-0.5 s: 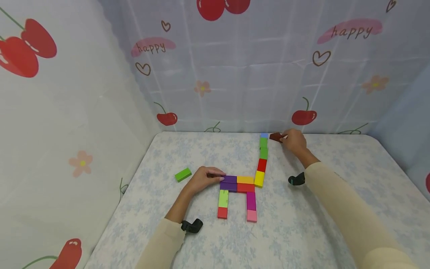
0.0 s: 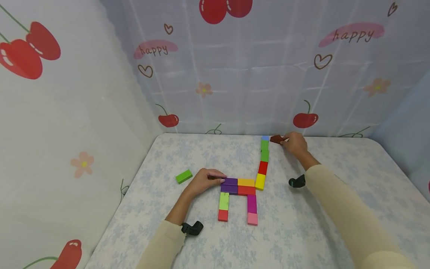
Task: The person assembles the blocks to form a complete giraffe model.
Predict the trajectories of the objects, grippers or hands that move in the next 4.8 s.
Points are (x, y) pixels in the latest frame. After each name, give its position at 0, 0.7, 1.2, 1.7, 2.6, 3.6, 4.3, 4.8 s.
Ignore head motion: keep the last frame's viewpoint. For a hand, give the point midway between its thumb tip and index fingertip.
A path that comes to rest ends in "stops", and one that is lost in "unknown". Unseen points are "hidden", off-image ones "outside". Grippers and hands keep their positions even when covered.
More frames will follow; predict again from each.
left hand: (227, 179) (227, 178) (226, 178) (227, 178) (227, 179) (227, 179) (227, 179) (205, 168)
right hand: (284, 141) (283, 140) (283, 141) (290, 142) (282, 163) (267, 178) (265, 181) (264, 181)

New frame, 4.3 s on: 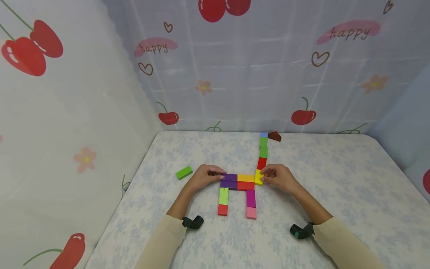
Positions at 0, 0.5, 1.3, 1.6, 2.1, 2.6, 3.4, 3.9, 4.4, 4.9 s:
green rectangular block: (184, 173) (184, 173) (185, 173) (189, 174) (199, 176) (209, 178) (213, 177) (213, 178) (213, 178) hidden
left hand: (227, 175) (205, 164) (189, 171) (193, 173) (202, 177) (212, 180) (216, 178) stops

